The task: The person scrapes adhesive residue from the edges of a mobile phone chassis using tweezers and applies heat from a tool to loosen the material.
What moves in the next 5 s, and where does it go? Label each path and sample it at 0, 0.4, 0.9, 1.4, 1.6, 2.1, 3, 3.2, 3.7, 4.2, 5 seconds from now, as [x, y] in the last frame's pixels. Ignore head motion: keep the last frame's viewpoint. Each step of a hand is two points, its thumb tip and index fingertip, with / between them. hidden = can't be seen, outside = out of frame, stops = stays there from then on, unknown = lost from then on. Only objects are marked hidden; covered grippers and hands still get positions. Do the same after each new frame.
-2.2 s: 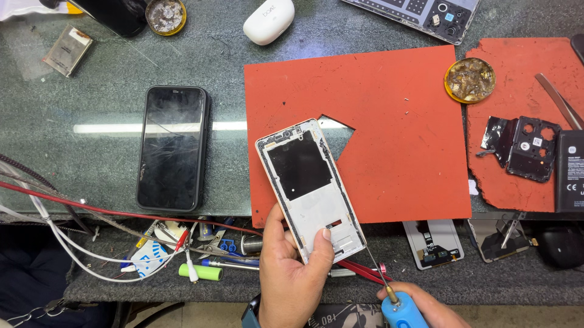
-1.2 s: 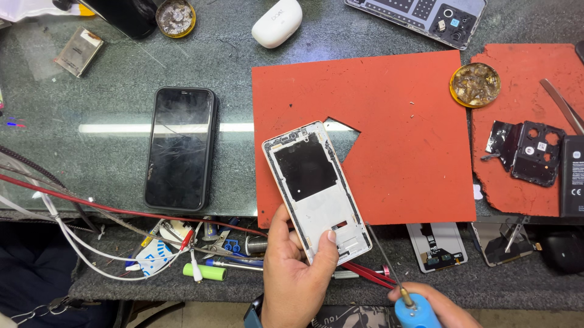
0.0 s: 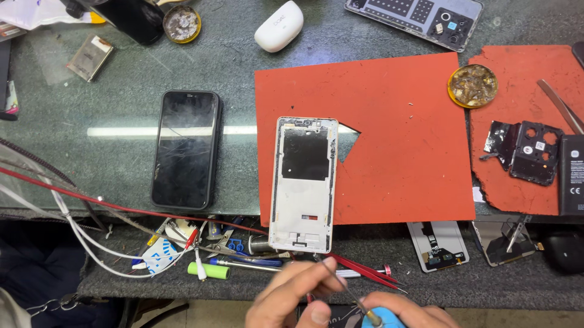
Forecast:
white phone chassis: [304, 185] [304, 185] [304, 185] [311, 189] [317, 189] [325, 190] stops
blue-handled electric tool: [381, 320] [381, 309] [382, 292] [354, 241] [376, 244] stops
red tweezers: [367, 272] [367, 272] [367, 272] [367, 272] [343, 266] [399, 313] [396, 258] [390, 253] [385, 252] [389, 255] [375, 248]
left hand: [326, 296]/[330, 263] [158, 274]/[188, 279] [235, 253]/[231, 235] [287, 230]/[264, 217] [302, 237]/[277, 221] [323, 260]/[294, 220] [355, 261]/[347, 195] stops
right hand: outside/[370, 297] outside/[343, 320] [394, 317]/[372, 268] [356, 273]/[353, 258] [367, 286]/[362, 266] [406, 326]/[385, 301] [393, 249]/[412, 257] [388, 245]/[409, 258] [384, 243]/[402, 259] [389, 251]/[411, 265] [377, 242]/[394, 252]

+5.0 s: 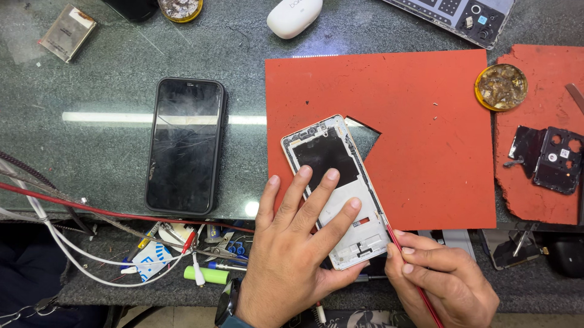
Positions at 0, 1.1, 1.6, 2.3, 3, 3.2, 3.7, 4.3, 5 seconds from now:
red tweezers: [414, 278] [420, 279] [422, 275] [421, 276] [418, 276] [421, 281] [430, 290] [422, 282] [420, 277]
left hand: [363, 270]/[360, 205] [373, 270]/[358, 203] [371, 268]/[357, 203] [371, 267]/[356, 203] [366, 227]/[374, 199] [368, 227]/[377, 212] [371, 222]/[375, 201] [358, 215]/[369, 199] [357, 217]/[367, 199]
right hand: [386, 251]/[406, 264] [391, 251]/[413, 265] [393, 248]/[419, 260] [389, 248]/[412, 258] [390, 249]/[411, 256] [391, 253]/[414, 260] [403, 260]/[431, 271] [385, 245]/[407, 257] [387, 240]/[412, 254]

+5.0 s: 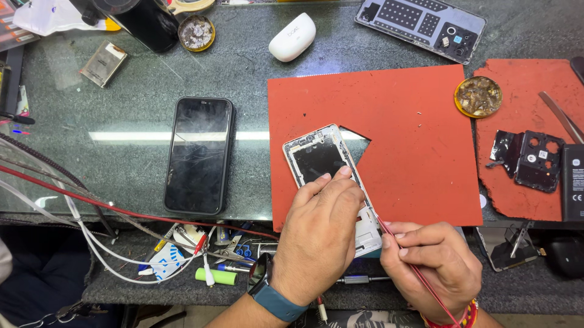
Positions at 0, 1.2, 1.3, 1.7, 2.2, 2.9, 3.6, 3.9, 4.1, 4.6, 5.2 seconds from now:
red tweezers: [415, 271] [417, 268] [419, 267] [419, 267] [410, 268] [406, 268] [408, 267] [408, 266] [405, 263] [407, 262] [402, 255]
left hand: [352, 213]/[361, 196] [363, 216]/[371, 194] [365, 219]/[373, 199] [365, 215]/[366, 192] [368, 217]/[364, 191] [354, 209]/[358, 181] [366, 217]/[366, 190] [363, 213]/[359, 191] [361, 210]/[358, 188] [361, 206]/[356, 186] [359, 202]/[352, 187]
right hand: [384, 238]/[407, 249] [392, 240]/[414, 252] [393, 239]/[413, 249] [393, 238]/[414, 250] [377, 233]/[399, 245] [374, 234]/[396, 248] [376, 234]/[397, 243] [376, 234]/[396, 244] [375, 233]/[394, 243] [376, 232]/[397, 244] [371, 226]/[392, 235]

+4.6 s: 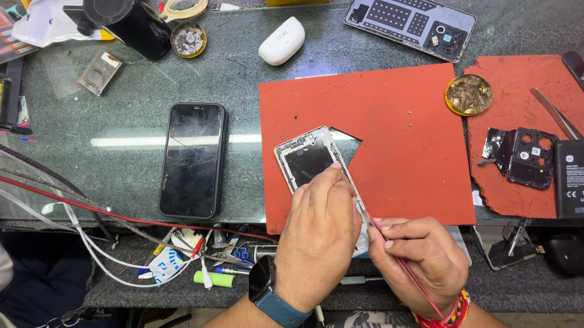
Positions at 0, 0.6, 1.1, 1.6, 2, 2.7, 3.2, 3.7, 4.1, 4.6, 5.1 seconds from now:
red tweezers: [401, 262] [396, 256] [389, 243] [406, 255] [395, 248] [385, 245] [384, 241] [397, 230] [399, 232] [406, 240] [393, 230]
left hand: [354, 208]/[347, 188] [351, 203]/[343, 189] [348, 198]/[338, 180] [318, 178]/[311, 174] [327, 191]/[320, 182] [337, 205]/[330, 196] [339, 206]/[333, 199] [337, 205]/[334, 179] [343, 188]/[345, 173] [335, 197]/[337, 179] [333, 191]/[335, 166]
right hand: [370, 233]/[390, 245] [365, 227]/[385, 236] [362, 224]/[378, 228] [376, 228]/[397, 235] [364, 220]/[382, 227] [358, 220]/[371, 225] [354, 217]/[366, 218] [368, 211]/[385, 214] [368, 211]/[386, 213] [369, 209]/[390, 218] [359, 211]/[378, 212]

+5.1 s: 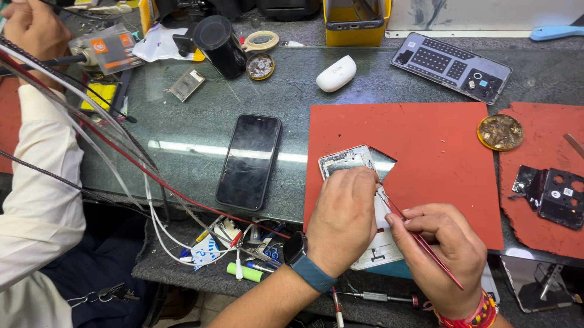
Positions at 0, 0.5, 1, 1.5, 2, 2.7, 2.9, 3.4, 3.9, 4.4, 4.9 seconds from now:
red tweezers: [422, 243] [420, 246] [431, 238] [397, 216] [423, 209] [433, 207] [426, 211] [417, 211] [401, 215] [451, 218] [460, 221]
left hand: [370, 200]/[375, 177] [368, 186]/[363, 172] [369, 178]/[360, 169] [377, 185]/[379, 168] [374, 191]/[366, 138] [372, 169]/[374, 166] [371, 166]/[370, 163] [368, 165]/[366, 160] [365, 165]/[365, 155] [352, 160]/[351, 155] [320, 220]/[334, 213]
right hand: [392, 223]/[410, 225] [392, 226]/[403, 220] [408, 193]/[406, 178] [380, 190]/[383, 178] [397, 174]/[396, 167] [406, 194]/[412, 189] [400, 201]/[404, 197] [391, 199]/[401, 198] [387, 203]/[386, 198] [421, 196]/[436, 193] [431, 195]/[444, 194]

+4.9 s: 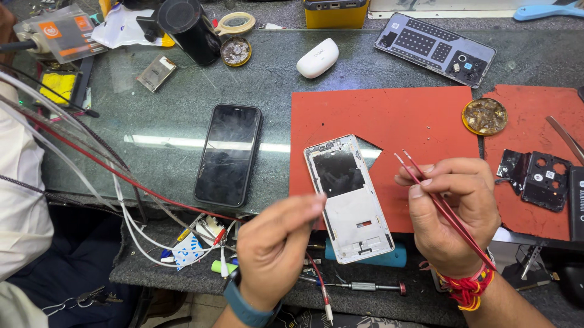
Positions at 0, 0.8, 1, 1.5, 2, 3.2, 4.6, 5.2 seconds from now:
white phone chassis: [349, 199] [349, 199] [349, 199] [349, 210] [394, 279] [360, 263] [365, 314] [372, 320]
red tweezers: [445, 210] [440, 280] [431, 287] [465, 280] [531, 282] [511, 273] [483, 290] [472, 286]
left hand: [303, 217]/[316, 210] [324, 277]/[316, 255] [335, 269]/[315, 238] [330, 261]/[324, 224] [319, 303]/[338, 272] [278, 201]/[348, 197] [348, 269]/[401, 295] [354, 281]/[402, 302]
right hand: [416, 186]/[429, 184] [398, 258]/[410, 257] [387, 263]/[397, 263] [439, 255]/[434, 257] [453, 239]/[438, 216] [543, 275]/[516, 275] [447, 310]/[454, 285] [445, 316]/[447, 295]

